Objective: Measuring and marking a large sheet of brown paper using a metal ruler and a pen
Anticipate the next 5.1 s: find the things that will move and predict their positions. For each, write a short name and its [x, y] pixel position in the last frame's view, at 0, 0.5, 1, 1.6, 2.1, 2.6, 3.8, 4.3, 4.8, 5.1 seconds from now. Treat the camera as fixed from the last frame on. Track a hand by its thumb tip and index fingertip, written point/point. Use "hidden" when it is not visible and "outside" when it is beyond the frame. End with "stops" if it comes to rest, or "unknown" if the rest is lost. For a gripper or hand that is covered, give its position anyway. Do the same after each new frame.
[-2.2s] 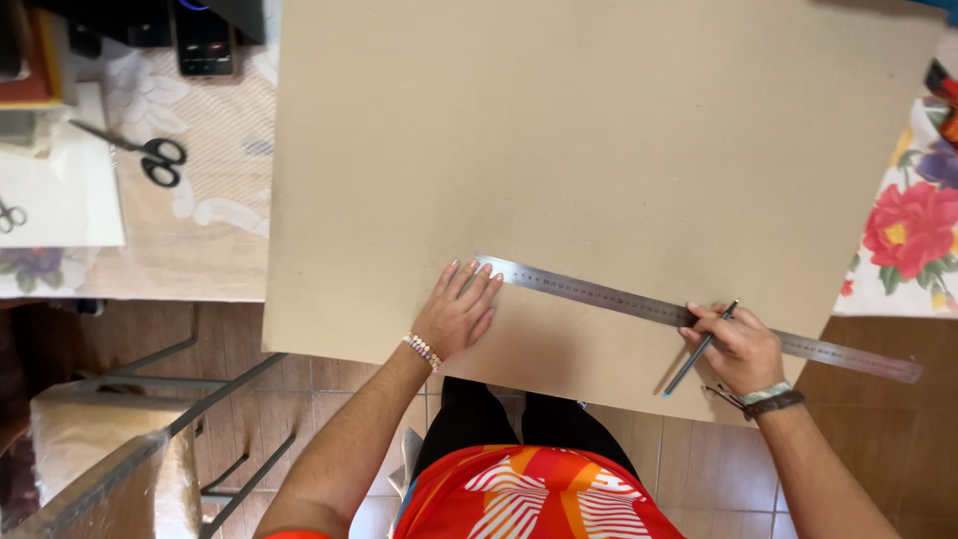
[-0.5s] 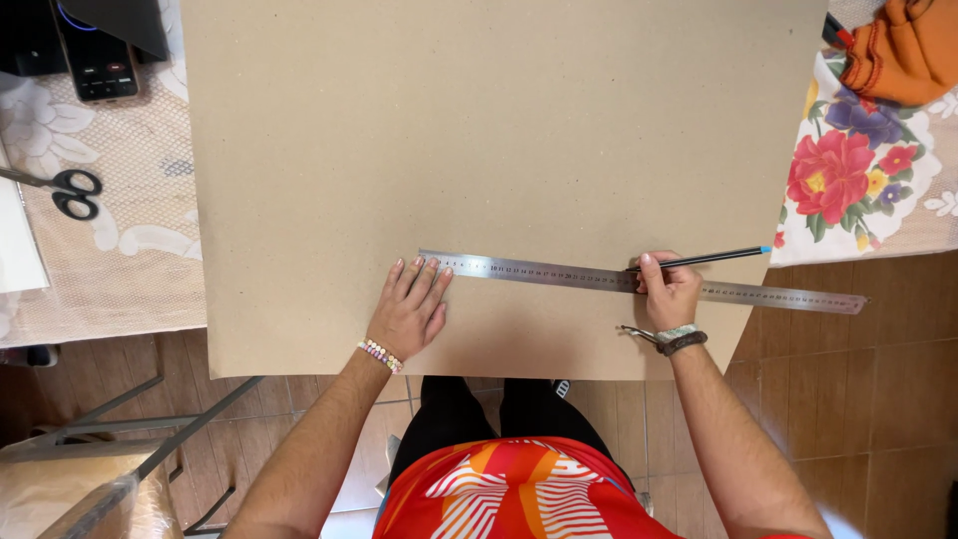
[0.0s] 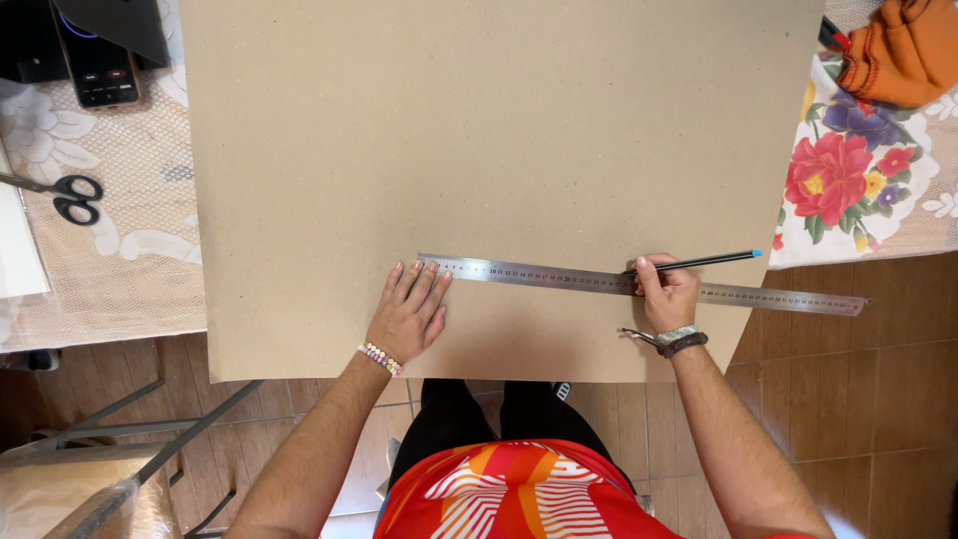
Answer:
long metal ruler: [636, 284] [635, 283] [635, 283] [640, 285] [656, 272] [685, 226] [535, 233] [528, 241] [526, 232] [624, 190]
black pen with blue end: [693, 262] [691, 261] [691, 260] [662, 321] [670, 301] [709, 272] [541, 275] [531, 279] [523, 261] [615, 242]
large sheet of brown paper: [494, 168] [494, 168] [494, 168] [494, 168] [531, 210] [529, 207] [490, 185] [495, 193] stops
left hand: [444, 307]/[452, 276] [444, 306]/[452, 274] [444, 305]/[452, 273] [443, 307]/[446, 268] [336, 355]/[315, 375] [357, 354]/[375, 376] [245, 193]/[250, 190] [252, 196]/[255, 197] stops
right hand: [642, 256]/[635, 266] [641, 254]/[634, 264] [640, 254]/[633, 262] [640, 299]/[651, 287] [654, 285]/[668, 273] [692, 253]/[708, 243] [529, 249]/[542, 226] [520, 261]/[535, 232] [518, 243]/[537, 208] [616, 182]/[630, 150]

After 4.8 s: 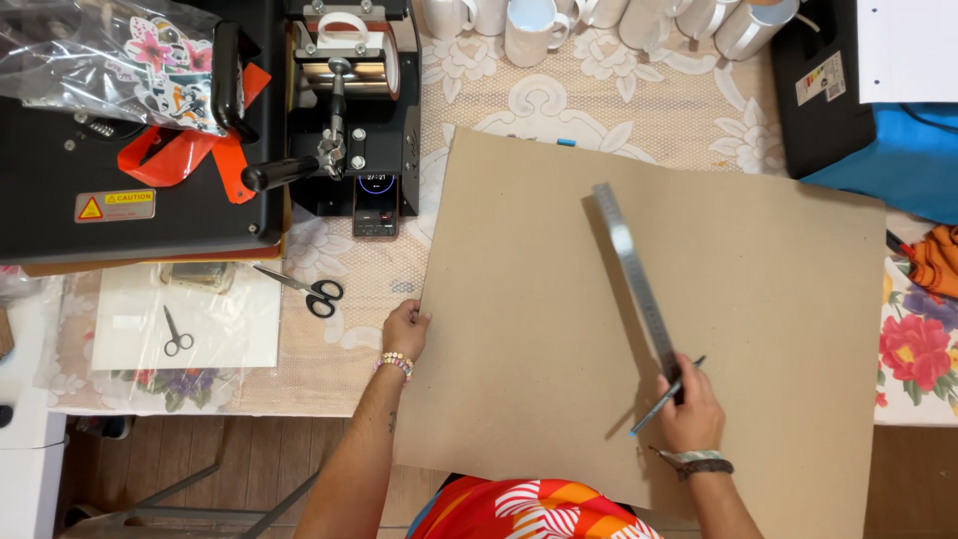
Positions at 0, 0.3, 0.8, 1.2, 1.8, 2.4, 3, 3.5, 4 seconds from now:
long metal ruler: [671, 371] [803, 357] [779, 318] [725, 342] [582, 300] stops
black pen with blue end: [668, 395] [798, 394] [778, 389] [724, 378] [573, 312] [569, 337] stops
left hand: [428, 314]/[428, 312] [427, 314]/[427, 315] [443, 245]/[430, 237] [460, 241]/[440, 207] [594, 238]/[594, 200] [591, 257]/[593, 216] [596, 268]/[597, 217] stops
right hand: [663, 380]/[680, 353] [794, 350]/[806, 330] [764, 341]/[795, 320] [707, 343]/[736, 320] [570, 297]/[593, 272] [555, 322]/[571, 302] [565, 323]/[575, 302] stops

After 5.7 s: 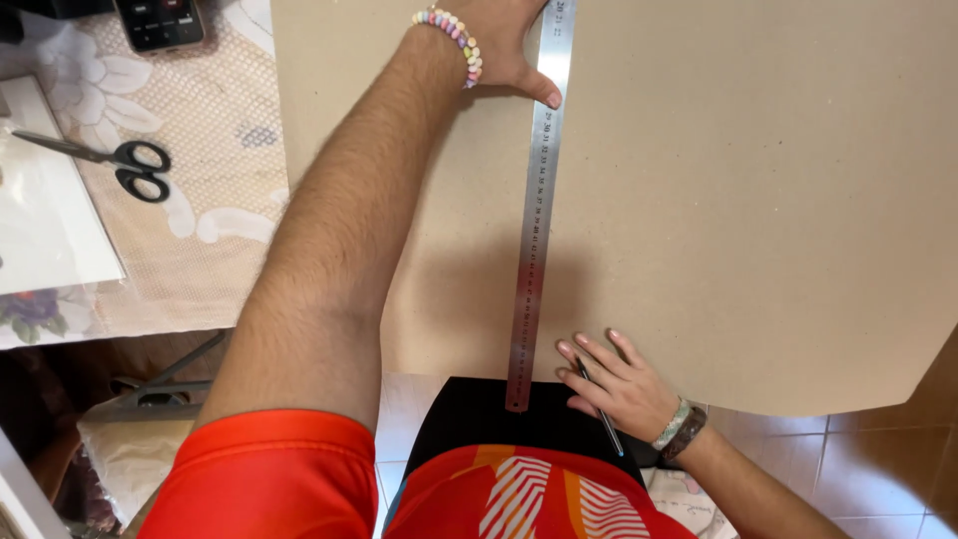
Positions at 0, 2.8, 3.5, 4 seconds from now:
black pen with blue end: [599, 407] hidden [551, 208] [546, 207]
large sheet of brown paper: [644, 150] [699, 74] [669, 76] [669, 76]
right hand: [578, 393]/[563, 368] outside [524, 187]/[543, 154] [524, 185]/[537, 159]

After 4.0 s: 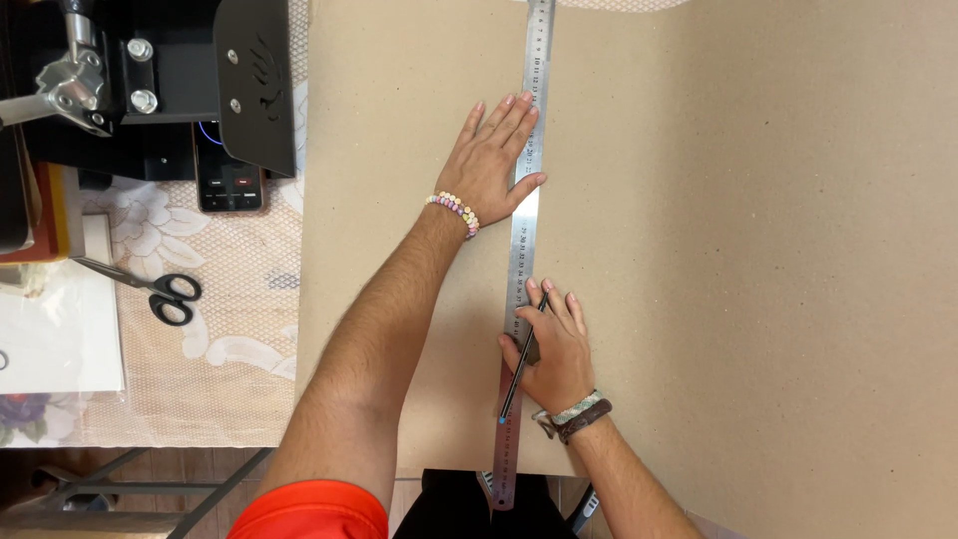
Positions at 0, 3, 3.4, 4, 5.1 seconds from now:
black pen with blue end: [522, 359] outside outside [630, 169] [579, 33]
right hand: [505, 338]/[518, 318] [506, 519]/[509, 523] [509, 514]/[509, 521] [588, 132]/[597, 133] [566, 31]/[557, 15]

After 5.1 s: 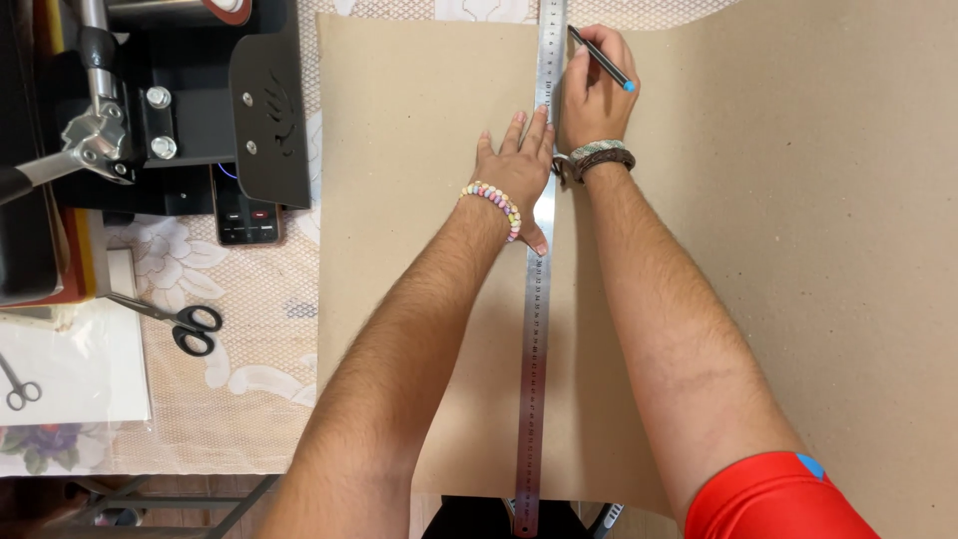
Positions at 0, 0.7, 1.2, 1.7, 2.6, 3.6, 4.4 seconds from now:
long metal ruler: [539, 258] [541, 251] [545, 263] [546, 270] hidden [618, 255] [618, 255]
black pen with blue end: [600, 58] [577, 67] [564, 99] [588, 95] outside [465, 452] outside
large sheet of brown paper: [659, 266] [659, 266] [659, 266] [674, 279] [742, 267] [711, 375] [711, 375]
blue pen cap: hidden hidden hidden hidden [538, 81] [236, 529] outside
left hand: [536, 259]/[549, 128] [536, 260]/[549, 128] [538, 234]/[496, 133] [396, 297]/[376, 258] [526, 105]/[522, 70] outside/[272, 493] outside
right hand: [587, 56]/[578, 41] [572, 51]/[563, 39] [536, 97]/[555, 68] [545, 94]/[579, 63] [794, 196]/[891, 162] [390, 482]/[386, 374] outside

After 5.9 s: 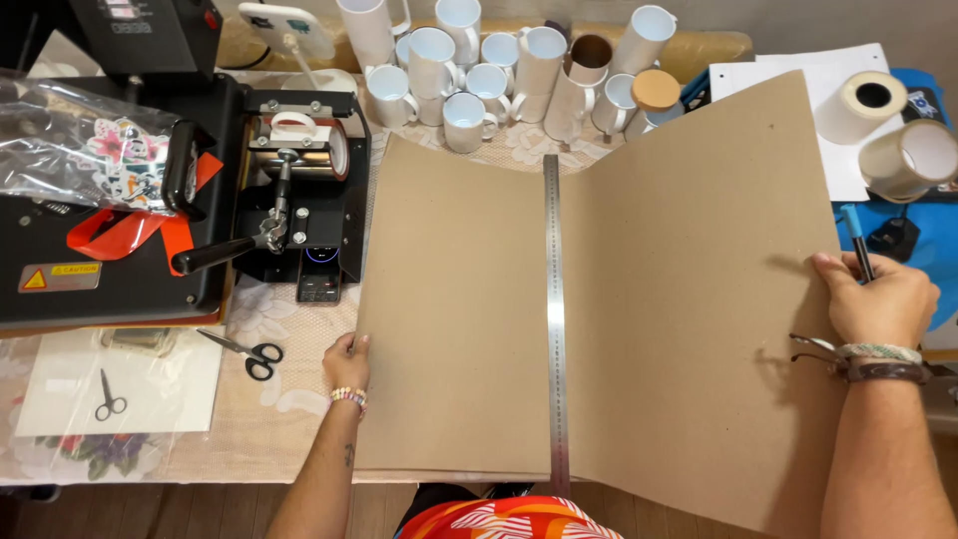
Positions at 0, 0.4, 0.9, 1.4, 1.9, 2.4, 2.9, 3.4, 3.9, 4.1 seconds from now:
long metal ruler: [555, 322] [555, 322] [555, 322] [551, 307] [539, 283] [503, 287] stops
black pen with blue end: [867, 269] [851, 222] [769, 341] [552, 370] [536, 364] [505, 368] stops
large sheet of brown paper: [621, 317] [610, 295] [589, 305] stops
blue pen cap: [852, 220] [840, 182] [888, 392] [542, 419] [517, 407] [489, 411] stops
left hand: [366, 337]/[365, 336] [369, 326]/[371, 332] [410, 366]/[393, 333] [448, 328]/[434, 296] [504, 194]/[490, 176] [503, 200]/[501, 171] stops
right hand: [821, 258]/[843, 258] [808, 219]/[827, 225] [804, 316]/[730, 296] [538, 366]/[544, 344] [534, 356]/[528, 349] [499, 359]/[498, 357] stops

